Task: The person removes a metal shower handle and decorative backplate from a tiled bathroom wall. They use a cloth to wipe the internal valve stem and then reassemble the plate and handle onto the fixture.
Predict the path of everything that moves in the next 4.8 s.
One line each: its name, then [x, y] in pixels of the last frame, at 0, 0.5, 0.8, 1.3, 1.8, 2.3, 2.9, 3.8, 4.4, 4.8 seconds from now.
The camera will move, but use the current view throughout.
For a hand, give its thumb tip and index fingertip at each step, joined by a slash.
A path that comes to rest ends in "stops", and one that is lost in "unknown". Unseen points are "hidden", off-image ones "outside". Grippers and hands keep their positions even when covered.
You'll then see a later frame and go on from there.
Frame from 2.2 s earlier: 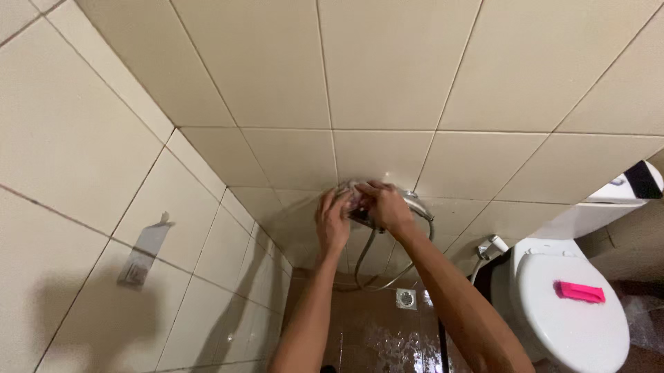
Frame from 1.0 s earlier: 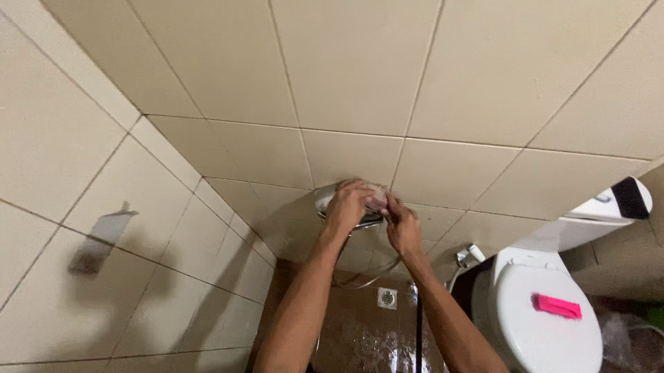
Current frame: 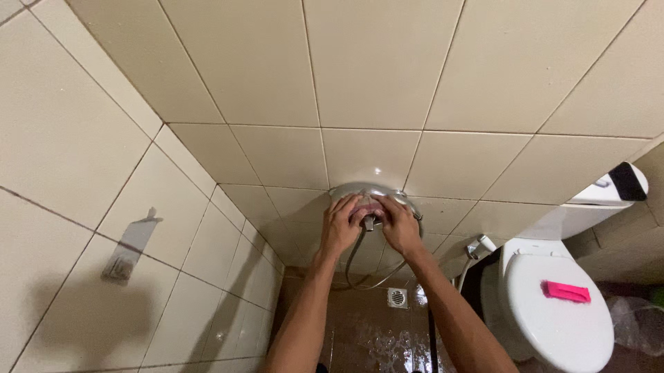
grey-pink cleaning cloth: [367, 207] [371, 216] [371, 215] [371, 208] [370, 218] [370, 201] [372, 207] [371, 213] [348, 206] [357, 196]
left hand: [365, 210]/[360, 196] [365, 225]/[366, 206] [365, 220]/[365, 205] [366, 212]/[363, 200] [364, 229]/[360, 211] [365, 209]/[362, 195] [365, 210]/[362, 197] [366, 218]/[364, 202] [346, 225]/[341, 206] [344, 209]/[347, 192]
right hand: [377, 213]/[375, 198] [375, 225]/[377, 207] [374, 224]/[379, 206] [377, 213]/[376, 198] [376, 224]/[378, 208] [375, 207]/[379, 193] [374, 212]/[379, 196] [377, 217]/[379, 200] [362, 218]/[354, 201] [365, 202]/[361, 183]

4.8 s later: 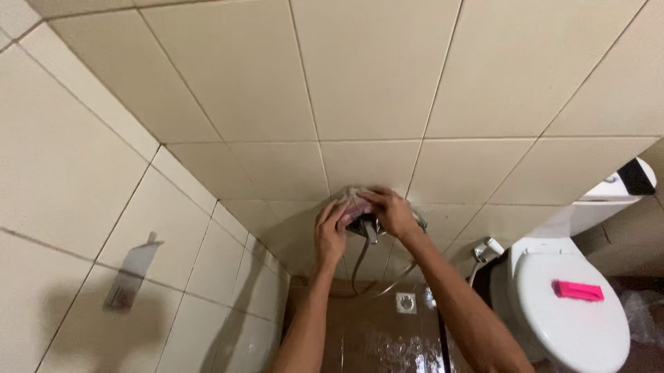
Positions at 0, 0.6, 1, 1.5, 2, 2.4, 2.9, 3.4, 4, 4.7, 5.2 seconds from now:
grey-pink cleaning cloth: [357, 203] [409, 210] [411, 212] [354, 201] [336, 212] [364, 195] [411, 208] [404, 204] [367, 203] [374, 217] [370, 222]
left hand: [344, 217]/[346, 200] [402, 211]/[406, 210] [401, 213]/[410, 209] [349, 218]/[347, 198] [341, 226]/[329, 209] [356, 204]/[356, 190] [407, 212]/[413, 206] [400, 212]/[406, 206] [357, 213]/[358, 196] [361, 227]/[361, 212] [355, 234]/[358, 215]
right hand: [365, 209]/[360, 190] [412, 225]/[419, 208] [417, 229]/[422, 216] [364, 206]/[358, 193] [349, 220]/[335, 205] [378, 203]/[373, 188] [415, 221]/[419, 207] [406, 215]/[410, 197] [380, 210]/[377, 192] [385, 225]/[381, 208] [381, 231]/[378, 211]

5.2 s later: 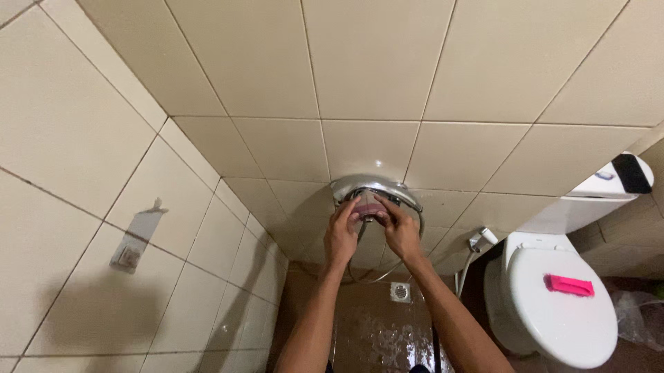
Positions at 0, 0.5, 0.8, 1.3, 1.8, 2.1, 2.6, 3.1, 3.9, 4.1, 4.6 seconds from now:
grey-pink cleaning cloth: [368, 205] [370, 201] [370, 200] [373, 224] [378, 225] [376, 220] [378, 218] [379, 216] [375, 224] [371, 225] [377, 231]
left hand: [353, 216]/[356, 198] [355, 214]/[358, 194] [354, 217]/[359, 188] [359, 241]/[360, 220] [361, 246]/[367, 224] [373, 255]/[370, 228] [371, 256]/[368, 230] [365, 252]/[366, 226] [362, 246]/[370, 227] [358, 251]/[364, 228] [359, 245]/[366, 231]
right hand: [378, 214]/[377, 195] [383, 214]/[382, 194] [381, 206]/[379, 188] [389, 237]/[385, 218] [403, 228]/[380, 211] [396, 227]/[380, 211] [393, 222]/[386, 203] [385, 223]/[389, 193] [383, 228]/[381, 204] [383, 231]/[380, 214] [384, 240]/[390, 220]

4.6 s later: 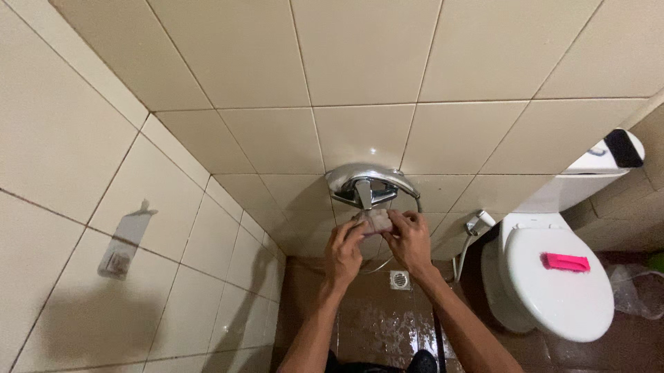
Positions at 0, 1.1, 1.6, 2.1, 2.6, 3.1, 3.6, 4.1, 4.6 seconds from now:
grey-pink cleaning cloth: [375, 222] [362, 191] [389, 197] [425, 191] [390, 190] [367, 196] stops
left hand: [357, 237]/[364, 223] [360, 198]/[353, 185] [387, 206]/[380, 192] [424, 202]/[424, 186] [384, 199]/[384, 186] [362, 203]/[358, 188] [363, 210]/[359, 195] [361, 199]/[359, 185] [361, 201]/[359, 186]
right hand: [382, 230]/[388, 210] [371, 199]/[369, 180] [396, 200]/[392, 183] [435, 199]/[432, 179] [398, 198]/[396, 177] [374, 201]/[375, 183] [377, 206]/[377, 188] [372, 196]/[373, 180] [374, 204]/[374, 186]

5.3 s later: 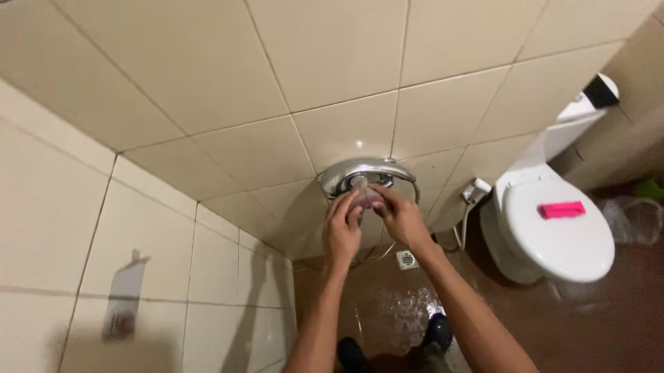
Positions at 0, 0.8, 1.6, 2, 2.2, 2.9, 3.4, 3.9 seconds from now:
grey-pink cleaning cloth: [364, 195] [332, 183] [341, 159] [435, 147] [441, 159] [449, 166] [444, 175] [437, 172]
chrome handheld shower head with hose: [358, 165] [372, 172] [392, 147] [415, 157] [418, 154] [424, 155] [421, 161] [418, 168]
left hand: [357, 208]/[355, 192] [322, 197]/[313, 183] [335, 171]/[319, 152] [413, 165]/[422, 147] [417, 173]/[430, 157] [426, 178]/[434, 160] [445, 182]/[403, 169] [447, 180]/[440, 175]
right hand: [374, 203]/[374, 183] [385, 187]/[373, 161] [408, 170]/[404, 157] [421, 175]/[412, 182] [427, 173]/[417, 180] [435, 183]/[422, 181] [462, 180]/[431, 196] [459, 170]/[444, 181]

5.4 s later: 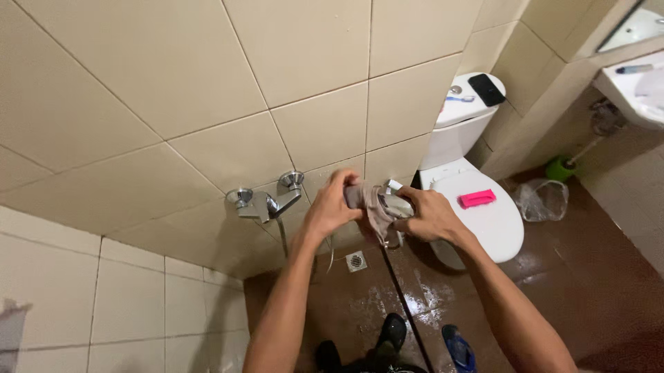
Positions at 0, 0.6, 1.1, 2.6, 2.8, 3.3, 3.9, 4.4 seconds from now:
grey-pink cleaning cloth: [376, 207] [348, 220] [331, 197] [396, 219] [379, 215] [371, 206] [378, 211] [346, 207]
chrome handheld shower head with hose: [396, 207] [365, 229] [404, 209] [395, 270] [412, 264] [466, 283] [417, 285] [490, 299]
left hand: [362, 217]/[356, 180] [356, 232]/[353, 208] [355, 218]/[331, 179] [401, 215]/[391, 201] [388, 210]/[379, 198] [374, 208]/[368, 191] [393, 210]/[382, 199] [355, 205]/[358, 195]
right hand: [401, 227]/[401, 193] [360, 245]/[368, 221] [432, 240]/[429, 211] [419, 210]/[417, 233] [432, 210]/[431, 236] [434, 238]/[443, 230] [433, 223]/[442, 229] [465, 227]/[469, 226]

